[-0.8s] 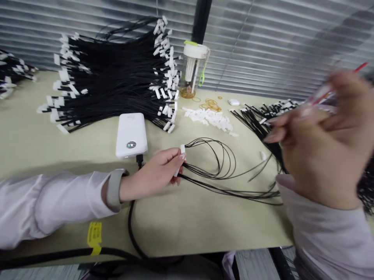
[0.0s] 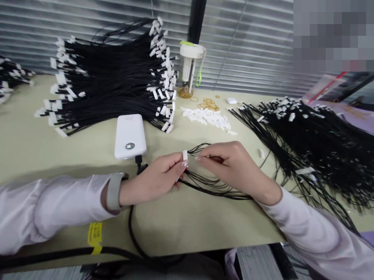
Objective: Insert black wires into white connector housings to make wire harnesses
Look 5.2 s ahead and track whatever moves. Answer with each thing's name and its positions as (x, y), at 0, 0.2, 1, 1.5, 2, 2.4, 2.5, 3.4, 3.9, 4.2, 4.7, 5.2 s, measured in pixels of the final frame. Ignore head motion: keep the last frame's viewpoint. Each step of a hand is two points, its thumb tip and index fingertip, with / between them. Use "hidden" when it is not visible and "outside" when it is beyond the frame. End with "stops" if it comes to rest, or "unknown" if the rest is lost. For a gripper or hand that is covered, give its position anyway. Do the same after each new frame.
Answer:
black wire harness with white connectors: (203, 178) (203, 179) (192, 165) (198, 162) (204, 171) (199, 174) (199, 174) (198, 177) (197, 180) (198, 184) stops
left hand: (189, 163)/(187, 174) (190, 164)/(187, 175) (184, 156)/(180, 167) (180, 151)/(177, 162) (180, 152)/(180, 164) (182, 153)/(182, 165) (182, 153)/(182, 165) (184, 154)/(182, 167) (184, 153)/(182, 168) (187, 157)/(182, 172) stops
right hand: (200, 160)/(198, 165) (202, 157)/(198, 161) (196, 176)/(200, 184) (223, 154)/(219, 155) (236, 139)/(239, 120) (204, 161)/(198, 162) (204, 162)/(198, 163) (202, 166)/(196, 160) (199, 168)/(196, 166) (198, 169)/(195, 169) (202, 170)/(198, 170) (199, 172)/(195, 173)

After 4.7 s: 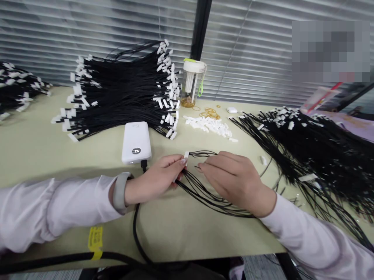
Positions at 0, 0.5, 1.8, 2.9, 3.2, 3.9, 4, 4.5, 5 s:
black wire harness with white connectors: (200, 185) (200, 187) (193, 165) (196, 160) (202, 167) (202, 173) (201, 173) (202, 175) (202, 177)
left hand: (189, 159)/(185, 173) (191, 160)/(187, 174) (183, 152)/(181, 166) (187, 156)/(183, 170) (187, 155)/(184, 167) (187, 158)/(186, 170) (189, 159)/(186, 170) (190, 161)/(187, 173) (190, 162)/(189, 173)
right hand: (205, 173)/(201, 173) (202, 175)/(198, 176) (197, 177)/(199, 181) (197, 178)/(199, 184) (224, 156)/(224, 161) (205, 161)/(196, 158) (204, 161)/(198, 155) (205, 161)/(204, 161) (205, 164)/(205, 165)

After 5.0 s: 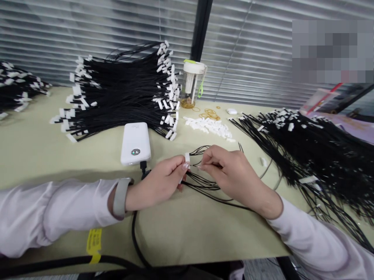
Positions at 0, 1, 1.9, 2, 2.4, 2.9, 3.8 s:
black wire harness with white connectors: (202, 180) (201, 182) (203, 163) (200, 165) (196, 165) (194, 168) (203, 169)
left hand: (190, 164)/(189, 175) (190, 167)/(188, 179) (181, 152)/(182, 161) (183, 153)/(182, 164) (184, 155)/(182, 168) (185, 155)/(183, 169) (182, 152)/(183, 164)
right hand: (205, 166)/(206, 167) (202, 166)/(200, 164) (225, 186)/(239, 196) (211, 181)/(217, 190) (208, 176)/(209, 181) (201, 179)/(205, 185) (218, 156)/(210, 150)

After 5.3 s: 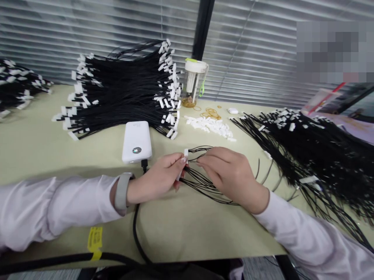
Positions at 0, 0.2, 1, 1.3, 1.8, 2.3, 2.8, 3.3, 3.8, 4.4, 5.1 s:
black wire harness with white connectors: (201, 178) (201, 178) (201, 180) (201, 179) (202, 162) (194, 163) (194, 164) (201, 167) (207, 170) (203, 175) (201, 178)
left hand: (190, 157)/(187, 170) (190, 157)/(185, 172) (191, 160)/(187, 173) (190, 160)/(187, 172) (182, 150)/(181, 159) (186, 153)/(182, 167) (188, 155)/(186, 169) (187, 155)/(185, 167) (187, 156)/(187, 167) (189, 157)/(189, 168) (191, 161)/(187, 171)
right hand: (205, 165)/(199, 165) (205, 165)/(198, 164) (201, 168)/(197, 169) (202, 164)/(198, 165) (224, 186)/(236, 197) (197, 176)/(201, 181) (195, 179)/(202, 183) (220, 163)/(220, 167) (293, 115)/(295, 103) (204, 157)/(205, 164) (197, 161)/(199, 168)

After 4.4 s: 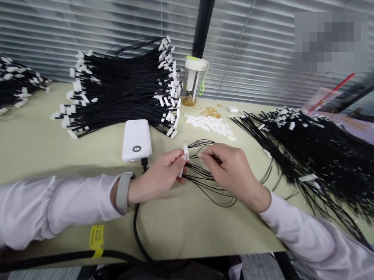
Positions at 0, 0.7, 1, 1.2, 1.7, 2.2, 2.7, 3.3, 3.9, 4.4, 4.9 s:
black wire harness with white connectors: (203, 173) (202, 176) (204, 157) (203, 158) (203, 151) (210, 170) (207, 174) (206, 175) (206, 175) (203, 180) (201, 179)
left hand: (190, 156)/(189, 166) (192, 159)/(188, 170) (181, 148)/(182, 158) (180, 148)/(180, 156) (177, 145)/(178, 152) (186, 152)/(186, 162) (189, 154)/(188, 165) (188, 154)/(189, 166) (189, 155)/(189, 166) (193, 160)/(189, 172) (193, 160)/(188, 173)
right hand: (205, 155)/(206, 163) (198, 159)/(199, 167) (228, 147)/(239, 159) (235, 181)/(246, 189) (256, 140)/(251, 137) (232, 152)/(227, 144) (215, 162)/(211, 165) (216, 164)/(212, 166) (217, 161)/(210, 166) (204, 165)/(200, 168) (203, 166)/(198, 169)

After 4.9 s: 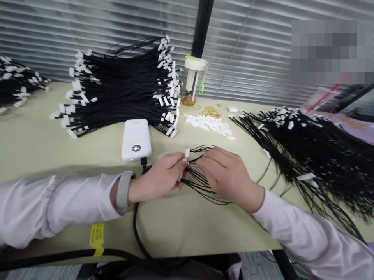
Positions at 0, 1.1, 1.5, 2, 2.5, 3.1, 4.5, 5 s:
black wire harness with white connectors: (200, 178) (202, 177) (201, 179) (202, 170) (199, 149) (196, 145) (204, 181) (207, 187)
left hand: (192, 159)/(187, 172) (190, 158)/(189, 170) (191, 159)/(190, 172) (185, 151)/(186, 162) (176, 145)/(178, 153) (174, 143)/(176, 151) (192, 164)/(193, 173) (195, 170)/(195, 182)
right hand: (202, 165)/(197, 168) (210, 162)/(201, 164) (206, 163)/(198, 165) (207, 155)/(210, 155) (229, 153)/(224, 146) (285, 121)/(283, 105) (203, 165)/(204, 173) (208, 161)/(207, 163)

